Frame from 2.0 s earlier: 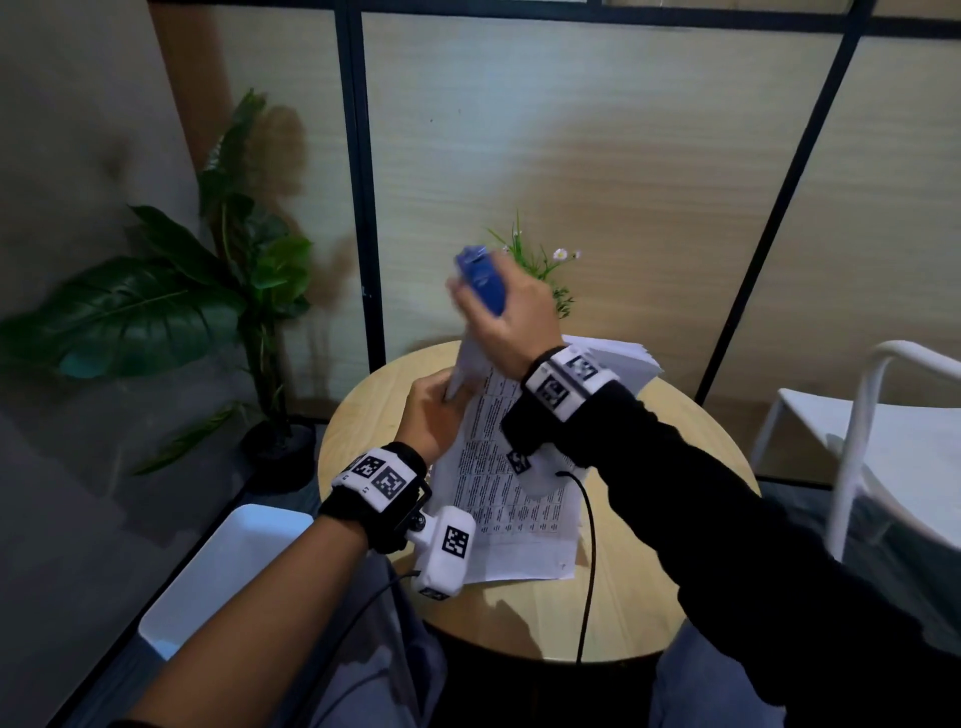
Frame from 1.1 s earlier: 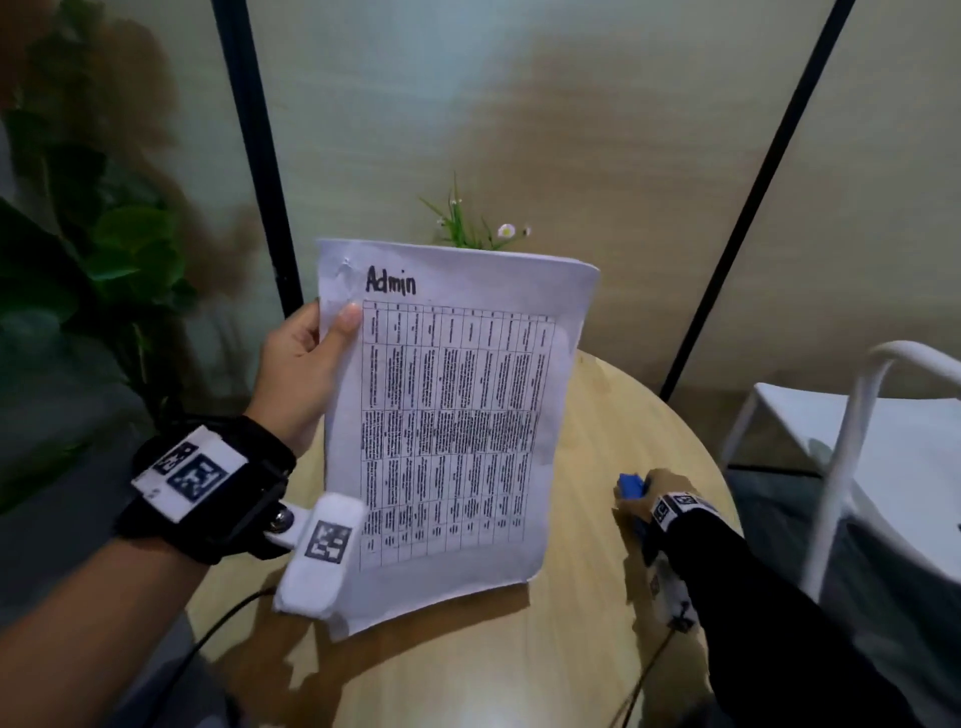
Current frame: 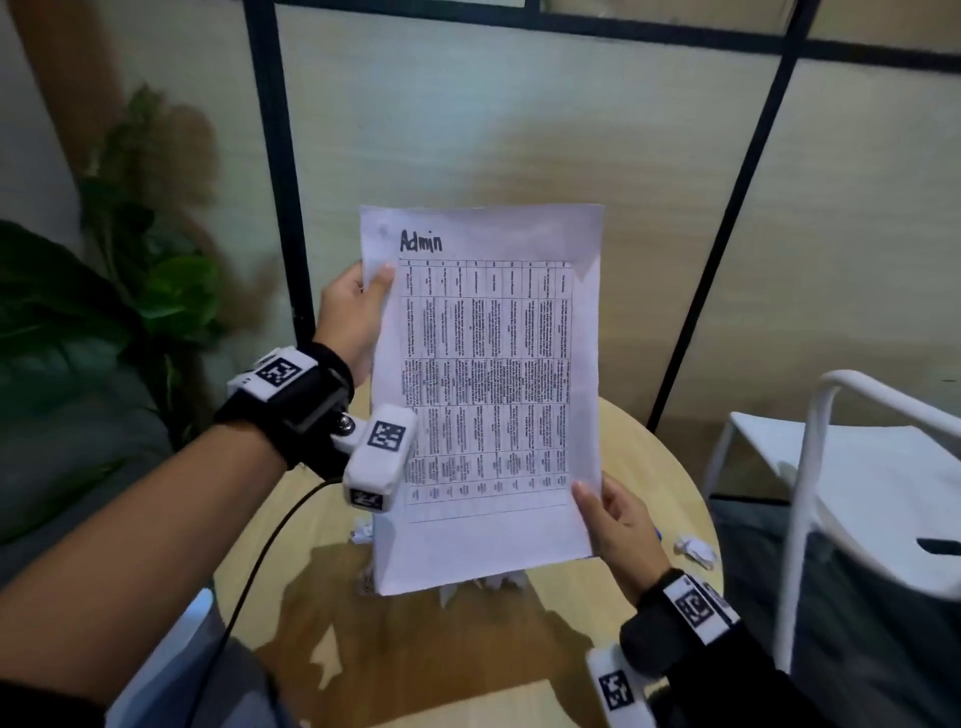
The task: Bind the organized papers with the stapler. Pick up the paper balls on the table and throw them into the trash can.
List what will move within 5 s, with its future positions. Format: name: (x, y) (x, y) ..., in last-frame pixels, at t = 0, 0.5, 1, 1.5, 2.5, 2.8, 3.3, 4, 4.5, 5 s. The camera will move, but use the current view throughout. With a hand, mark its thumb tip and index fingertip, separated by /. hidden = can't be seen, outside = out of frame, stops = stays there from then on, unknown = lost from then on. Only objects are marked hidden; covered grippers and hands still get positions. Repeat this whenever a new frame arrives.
stack of printed papers: (483, 393) (593, 385) (550, 402) (532, 413) stops
crumpled paper ball: hidden (441, 414) (441, 414) (441, 414) (459, 436) (439, 431) (287, 495) (84, 688) hidden hidden
crumpled paper ball: hidden hidden hidden hidden (490, 571) (490, 571) (473, 573) (254, 502) hidden hidden
left hand: (390, 261)/(412, 264) (521, 414)/(525, 416) (501, 415)/(507, 418) (481, 446)/(488, 446) (457, 431)/(451, 433) (439, 429)/(446, 425) (287, 494)/(309, 501) (81, 689)/(95, 667) (63, 655)/(66, 671) (95, 690)/(102, 680)
right hand: (572, 482)/(558, 476) (653, 436)/(643, 437) (600, 412)/(600, 420) (577, 440)/(587, 434) (487, 501)/(483, 491) (491, 569)/(487, 529) (465, 581)/(470, 562) (242, 504)/(245, 502) (121, 613)/(108, 597) (110, 593)/(118, 586)

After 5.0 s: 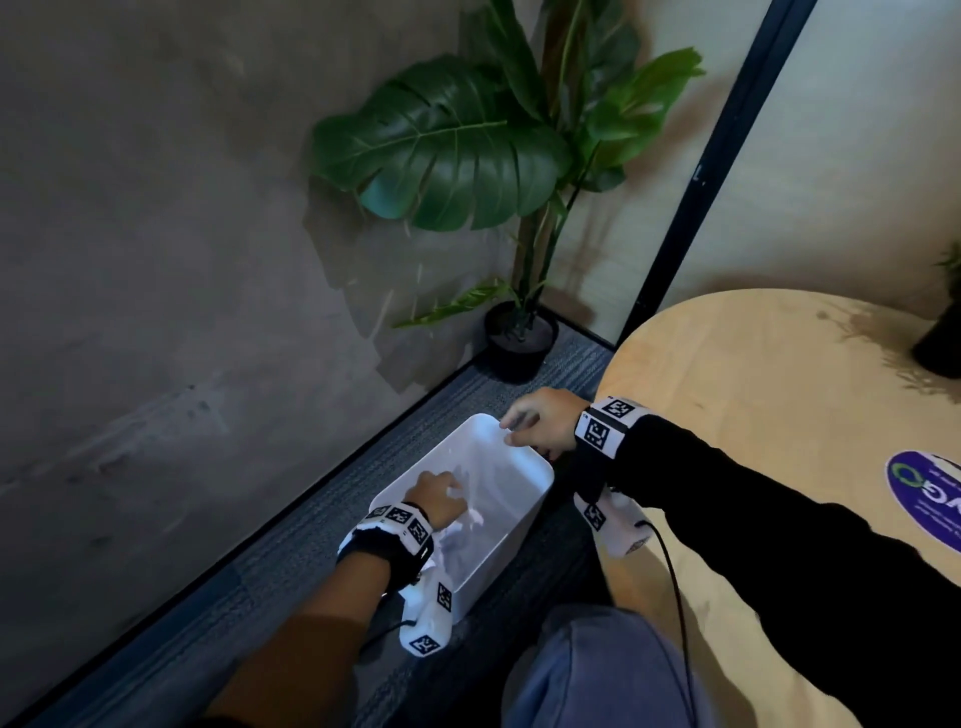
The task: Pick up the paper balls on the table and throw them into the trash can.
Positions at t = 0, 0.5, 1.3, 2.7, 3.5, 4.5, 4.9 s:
crumpled paper ball: (812, 558) (812, 558) (812, 558) (773, 468) (433, 459) hidden hidden
crumpled paper ball: hidden hidden (852, 574) (940, 551) (492, 430) hidden hidden
crumpled paper ball: (777, 604) (777, 604) (777, 604) (760, 520) hidden hidden hidden
left hand: (459, 502)/(459, 491) (543, 448)/(554, 443) (813, 570)/(816, 495) (778, 503)/(788, 491) (441, 476)/(441, 471) (460, 496)/(469, 468) (577, 466)/(586, 463)
right hand: (503, 440)/(502, 430) (657, 460)/(646, 449) (846, 629)/(849, 552) (914, 580)/(914, 556) (512, 453)/(490, 440) (548, 447)/(542, 427) (800, 563)/(780, 542)

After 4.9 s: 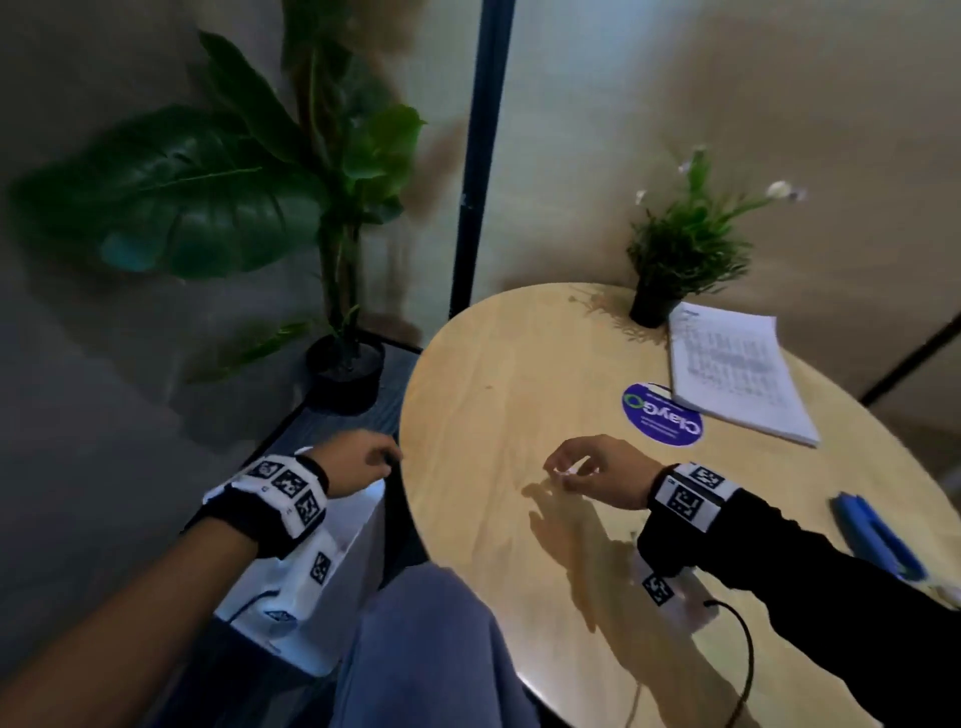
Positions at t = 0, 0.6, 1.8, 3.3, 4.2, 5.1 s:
crumpled paper ball: (605, 478) (605, 478) (635, 481) (232, 511) hidden hidden
crumpled paper ball: (956, 647) (956, 647) (943, 633) (298, 478) hidden hidden
left hand: (385, 465)/(397, 460) (565, 465)/(580, 409) (582, 464)/(594, 464) (259, 526)/(260, 491) (396, 455)/(405, 446) (618, 521)/(574, 452)
right hand: (556, 483)/(544, 473) (623, 586)/(617, 541) (919, 629)/(942, 640) (307, 487)/(288, 469) (530, 451)/(510, 449) (956, 594)/(954, 575)

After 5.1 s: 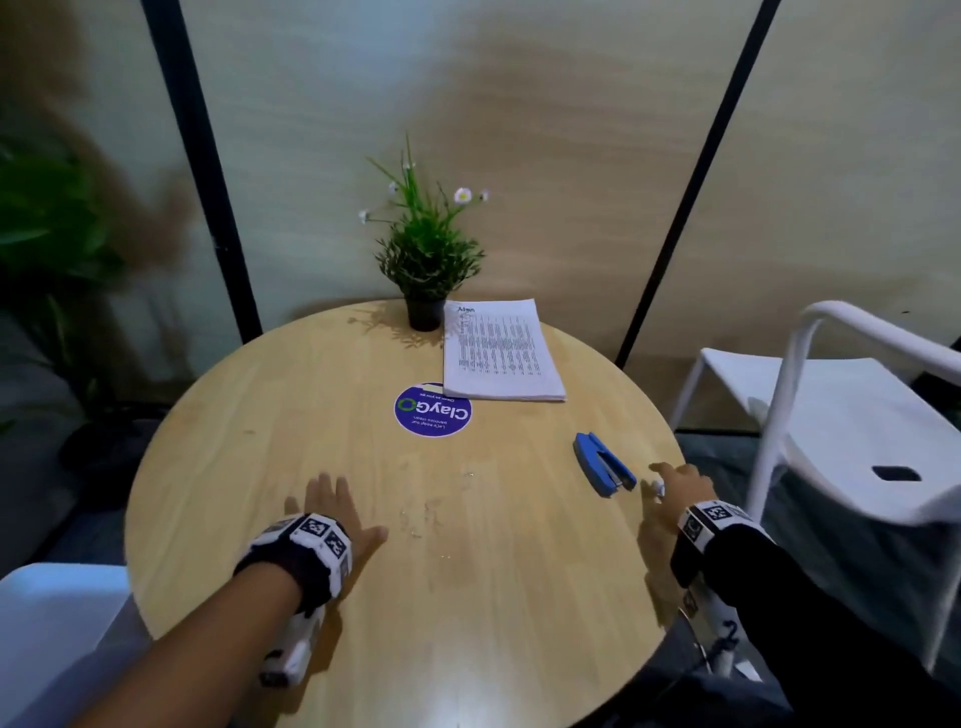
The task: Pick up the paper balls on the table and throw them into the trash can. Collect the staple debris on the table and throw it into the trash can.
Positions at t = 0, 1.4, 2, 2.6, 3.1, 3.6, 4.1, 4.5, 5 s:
crumpled paper ball: (658, 488) (139, 514) (14, 610) hidden hidden hidden hidden hidden hidden
left hand: (385, 526)/(338, 473) (47, 575)/(51, 564) outside outside (99, 510)/(100, 455) (305, 457)/(292, 421) (405, 505)/(376, 453) (399, 546)/(408, 483) (400, 477)/(382, 430)
right hand: (649, 489)/(652, 474) (179, 519)/(160, 503) (48, 597)/(17, 602) (84, 543)/(59, 539) (447, 489)/(437, 471) (507, 486)/(500, 442) (475, 523)/(448, 461) (465, 519)/(438, 479) (478, 494)/(451, 432)

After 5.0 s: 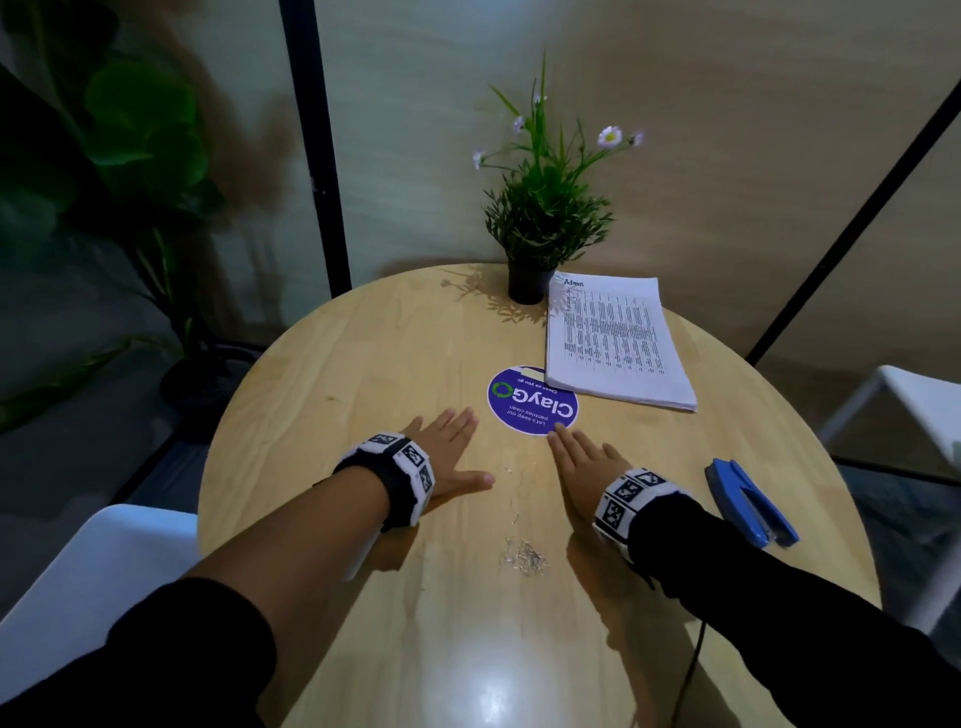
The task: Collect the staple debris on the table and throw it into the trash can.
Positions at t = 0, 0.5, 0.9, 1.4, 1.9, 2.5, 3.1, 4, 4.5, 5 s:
pile of staple debris: (524, 558) (522, 563) (518, 562) (508, 577) (504, 549) stops
left hand: (491, 478)/(472, 416) (496, 598)/(505, 511) (418, 605)/(349, 498) (544, 632)/(496, 517) outside (477, 528)/(487, 561) (455, 698)/(378, 547) (456, 551)/(464, 603) (487, 523)/(453, 474) (509, 578)/(469, 504)
right hand: (579, 513)/(553, 432) (570, 591)/(515, 520) (649, 606)/(637, 517) (527, 625)/(516, 532) outside (537, 529)/(537, 572) (606, 641)/(602, 548) (545, 566)/(555, 615) (737, 580)/(763, 559) (665, 628)/(722, 564)

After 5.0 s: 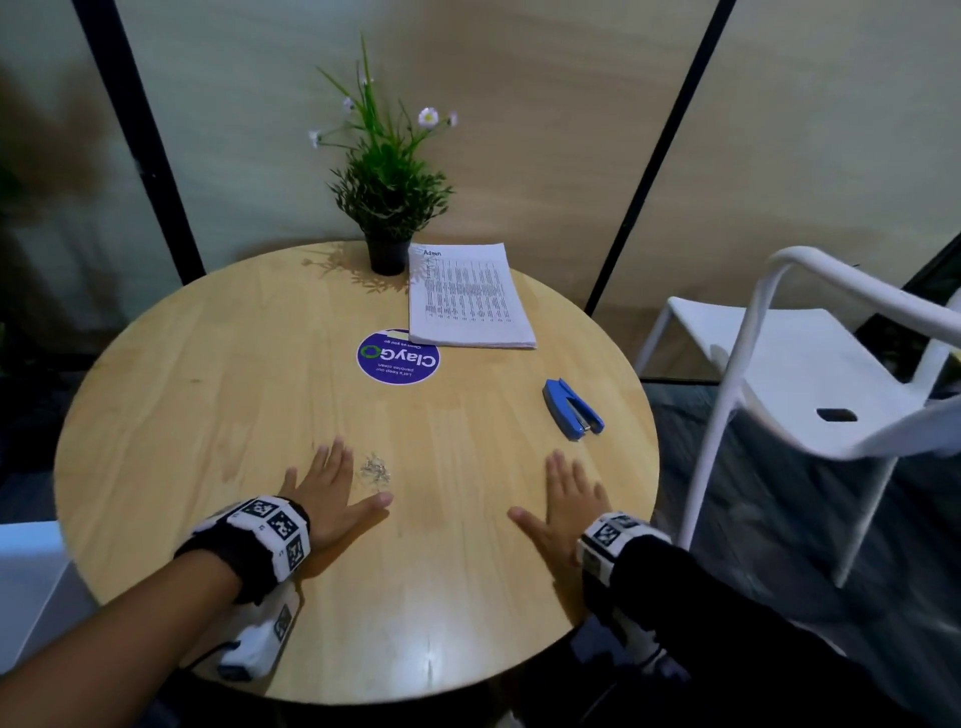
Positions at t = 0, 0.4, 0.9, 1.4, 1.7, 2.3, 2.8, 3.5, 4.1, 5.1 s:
blue stapler: (572, 408) (572, 408) (572, 408) (600, 389) (611, 404) (620, 417) stops
pile of staple debris: (374, 470) (374, 470) (374, 470) (374, 470) (374, 470) (374, 470) (374, 474) (374, 480) (366, 489) (392, 469)
left hand: (386, 497)/(347, 450) (387, 497)/(348, 450) (412, 490)/(368, 444) (408, 487)/(369, 440) (406, 493)/(362, 440) (390, 504)/(367, 451) (359, 511)/(340, 455) (357, 482)/(359, 466) (312, 455)/(332, 429) (401, 483)/(398, 445)
right hand: (508, 502)/(552, 453) (382, 530)/(401, 465) (392, 511)/(409, 447) (595, 408)/(605, 372) (605, 423)/(620, 398) (422, 501)/(400, 448) (392, 495)/(362, 451) (383, 481)/(382, 466) (374, 483)/(360, 472) (424, 442)/(415, 441)

